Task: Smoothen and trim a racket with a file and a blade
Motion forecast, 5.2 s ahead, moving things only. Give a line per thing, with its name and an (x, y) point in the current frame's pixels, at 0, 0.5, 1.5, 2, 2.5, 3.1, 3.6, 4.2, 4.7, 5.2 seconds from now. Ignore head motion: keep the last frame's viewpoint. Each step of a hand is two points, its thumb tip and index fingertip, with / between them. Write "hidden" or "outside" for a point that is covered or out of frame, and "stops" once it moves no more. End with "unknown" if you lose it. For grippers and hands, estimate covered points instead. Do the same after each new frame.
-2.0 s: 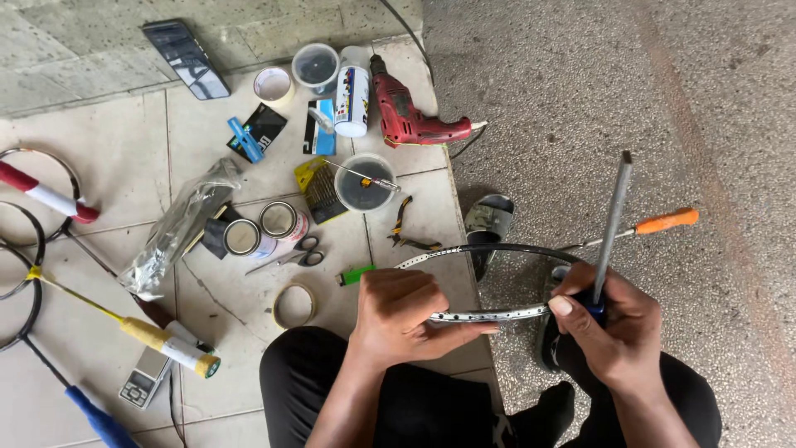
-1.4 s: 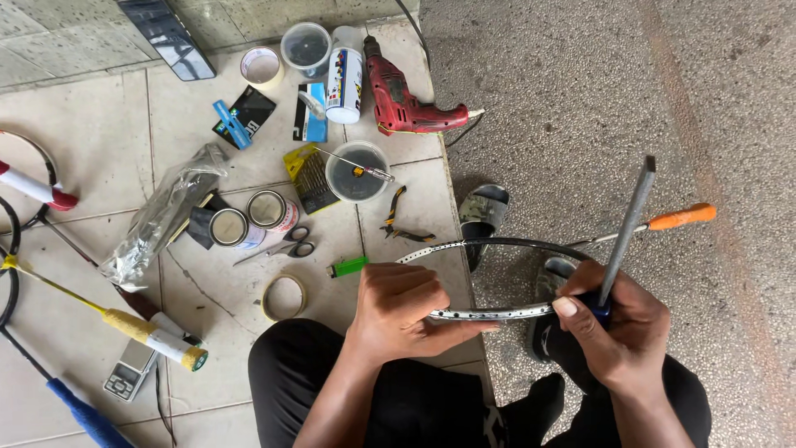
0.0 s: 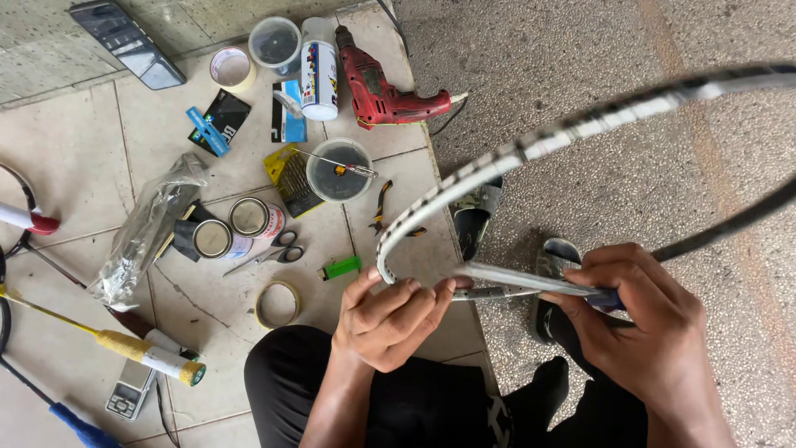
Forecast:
unstrung badminton racket with orange grip: (597, 174) (546, 171) (521, 227) (525, 284) (508, 286) (506, 284) (495, 254) (495, 208) (541, 153) (551, 170)
flat metal file with dark blue handle: (541, 284) (546, 268) (558, 253) (584, 181) (538, 201) (544, 197) (580, 195) (556, 247) (496, 265) (498, 270)
left hand: (459, 280)/(451, 289) (459, 291)/(448, 277) (463, 293)/(445, 264) (455, 247)/(457, 232) (433, 237)/(437, 228) (433, 241)/(436, 235) (438, 247)/(435, 244) (403, 244)/(410, 229) (381, 267)/(394, 305) (387, 284)/(414, 325)
right hand: (547, 294)/(578, 286) (550, 298)/(581, 290) (560, 290)/(582, 282) (570, 231)/(601, 229) (537, 243)/(562, 220) (543, 239)/(567, 225) (562, 245)/(584, 242) (549, 280)/(576, 267) (513, 282)/(542, 264) (514, 280)/(551, 269)

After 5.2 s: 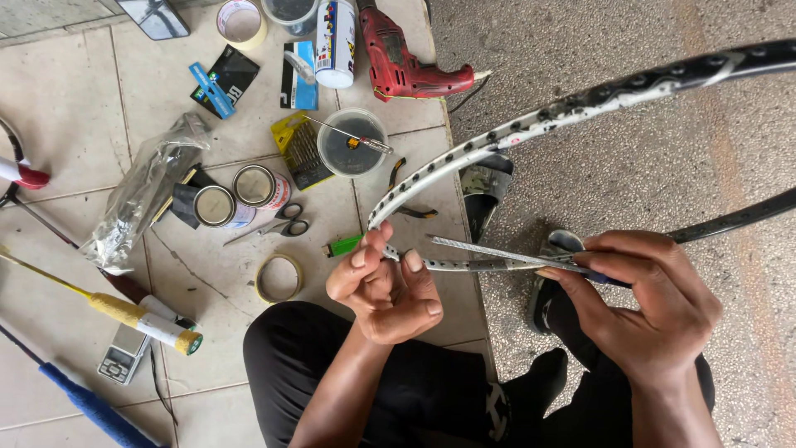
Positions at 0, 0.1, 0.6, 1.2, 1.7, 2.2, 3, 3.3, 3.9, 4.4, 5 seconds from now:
unstrung badminton racket with orange grip: (597, 156) (596, 156) (606, 155) (510, 174) (507, 169) (515, 179) (521, 196) (519, 196) (513, 177) (500, 172) (502, 173)
flat metal file with dark blue handle: (525, 259) (524, 259) (520, 248) (540, 230) (487, 253) (474, 251) (470, 235) (470, 241) (470, 240) (467, 238) (473, 236)
left hand: (404, 265)/(432, 311) (404, 264)/(431, 312) (414, 235)/(402, 184) (443, 193)/(420, 231) (447, 201)/(428, 228) (445, 206)/(424, 232) (456, 215)/(431, 238) (450, 216)/(432, 238) (440, 203)/(427, 233) (427, 197)/(417, 231) (432, 200)/(420, 233)
right hand: (542, 270)/(584, 262) (541, 271)/(585, 264) (556, 244)/(579, 241) (546, 264)/(568, 255) (506, 290)/(498, 261) (492, 280)/(476, 253) (486, 269)/(473, 242) (485, 272)/(473, 245) (485, 271)/(475, 244) (485, 269)/(473, 243) (491, 268)/(478, 239)

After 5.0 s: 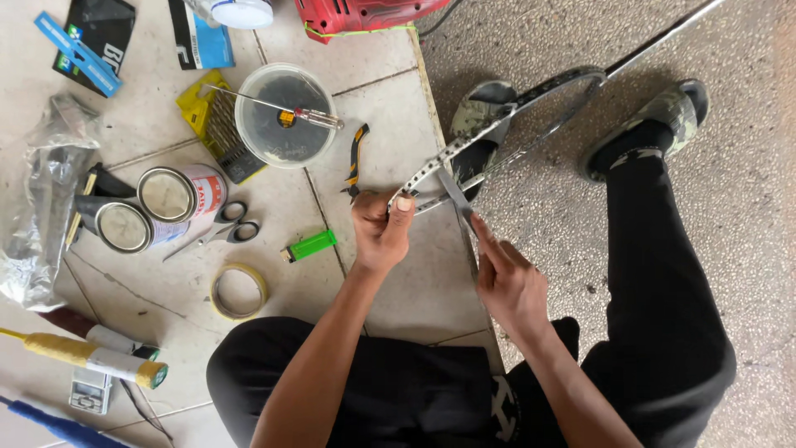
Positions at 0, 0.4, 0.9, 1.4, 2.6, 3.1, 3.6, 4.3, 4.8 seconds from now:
unstrung badminton racket with orange grip: (500, 139) (516, 168) (521, 183) (521, 180) (519, 177) (520, 182) (518, 174) stops
flat metal file with dark blue handle: (466, 214) (465, 230) (461, 207) (464, 231) (468, 223) (470, 223) (473, 228) (477, 240) (470, 225)
left hand: (405, 189)/(394, 232) (427, 220)/(404, 250) (437, 234)/(404, 258) (437, 235)/(404, 256) (433, 226)/(408, 254) (437, 230)/(411, 257) (429, 223)/(405, 250) stops
right hand: (491, 252)/(472, 219) (489, 271)/(468, 240) (485, 251)/(467, 221) (485, 270)/(469, 237) (487, 264)/(473, 232) (492, 263)/(474, 228) (488, 271)/(476, 233) (494, 279)/(480, 245) (490, 258)/(478, 224)

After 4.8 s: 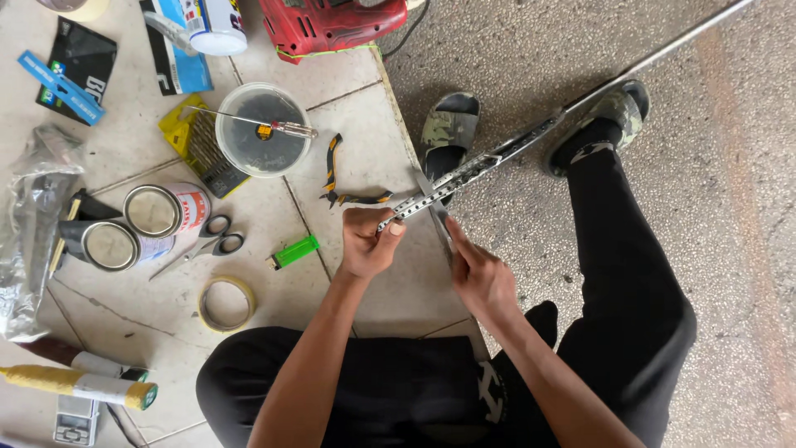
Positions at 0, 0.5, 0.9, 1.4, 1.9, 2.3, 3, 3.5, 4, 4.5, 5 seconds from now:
unstrung badminton racket with orange grip: (473, 168) (467, 160) (470, 157) (471, 169) (479, 177) (490, 219) (496, 212) (492, 205) (492, 210) (487, 228) (484, 232)
flat metal file with dark blue handle: (442, 220) (444, 233) (447, 230) (442, 220) (440, 226) (439, 238) (443, 215) (444, 226) (436, 208) (436, 219) (432, 211)
left hand: (400, 213)/(383, 243) (393, 207)/(374, 234) (388, 205)/(379, 235) (395, 214)/(380, 243) (409, 227)/(382, 250) (433, 287)/(388, 278) (436, 287)/(391, 274) (435, 280)/(388, 271) (438, 286)/(392, 279) (446, 303)/(398, 285) (452, 301)/(404, 294)
right hand: (463, 250)/(448, 219) (467, 261)/(450, 229) (467, 270)/(450, 236) (462, 256)/(447, 223) (463, 268)/(444, 235) (462, 281)/(450, 244) (460, 251)/(454, 222) (457, 262)/(453, 230) (459, 244)/(448, 214) (462, 250)/(446, 226) (462, 245)/(440, 222)

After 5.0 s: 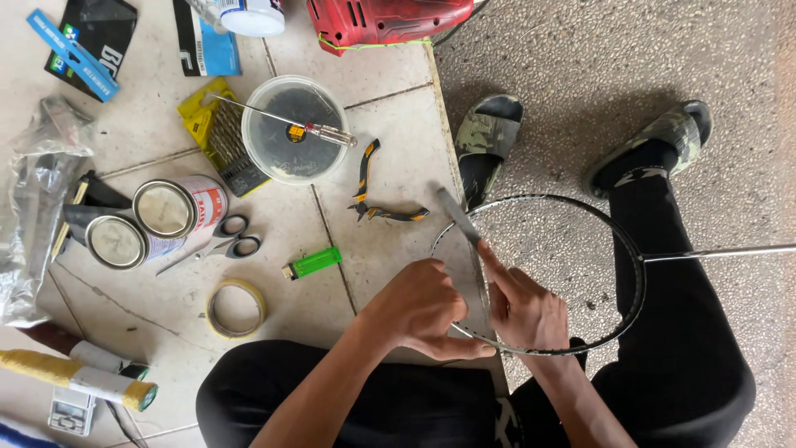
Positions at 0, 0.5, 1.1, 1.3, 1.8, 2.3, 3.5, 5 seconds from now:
unstrung badminton racket with orange grip: (536, 274) (532, 276) (554, 248) (552, 236) (552, 237) (545, 195) (452, 124) (533, 166)
left hand: (490, 349)/(435, 331) (492, 348)/(433, 329) (495, 326)/(433, 320) (481, 313)/(423, 312) (483, 317)/(423, 308) (458, 261)/(420, 289) (358, 164)/(372, 218) (432, 236)/(413, 268)
right hand: (501, 276)/(479, 248) (503, 269)/(482, 244) (494, 279)/(480, 249) (489, 277)/(473, 249) (492, 267)/(477, 237) (497, 287)/(482, 255) (491, 259)/(481, 232) (502, 262)/(481, 232)

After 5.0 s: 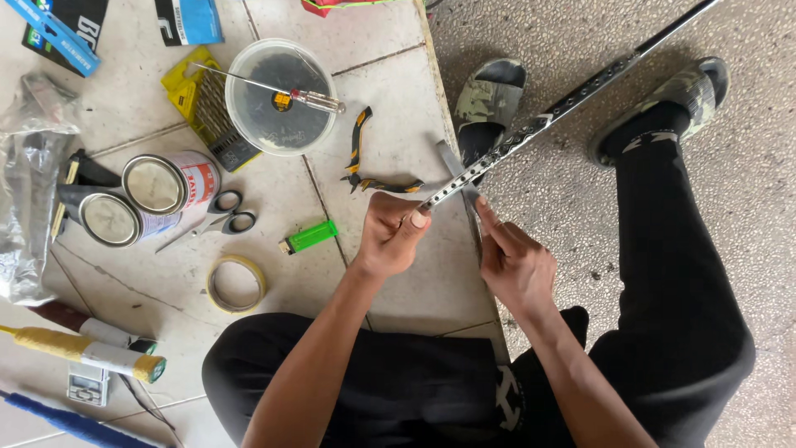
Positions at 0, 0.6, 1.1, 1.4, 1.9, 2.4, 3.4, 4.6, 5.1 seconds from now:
unstrung badminton racket with orange grip: (529, 128) (531, 130) (535, 163) (542, 176) (548, 182) (504, 184) (558, 367) (458, 311) (450, 310)
flat metal file with dark blue handle: (469, 193) (475, 195) (473, 216) (474, 219) (508, 226) (666, 252) outside outside (790, 170)
left hand: (424, 205)/(407, 239) (422, 203)/(406, 238) (446, 228)/(421, 252) (454, 238)/(419, 260) (464, 243)/(422, 263) (488, 283)/(427, 271) (401, 349)/(421, 327) (428, 442)/(368, 401) (422, 433)/(349, 399)
right hand: (500, 232)/(478, 201) (498, 229)/(482, 200) (495, 257)/(482, 228) (496, 254)/(476, 238) (519, 266)/(515, 234) (613, 257)/(594, 274) (747, 289)/outside (610, 306)/(657, 308) (602, 306)/(653, 312)

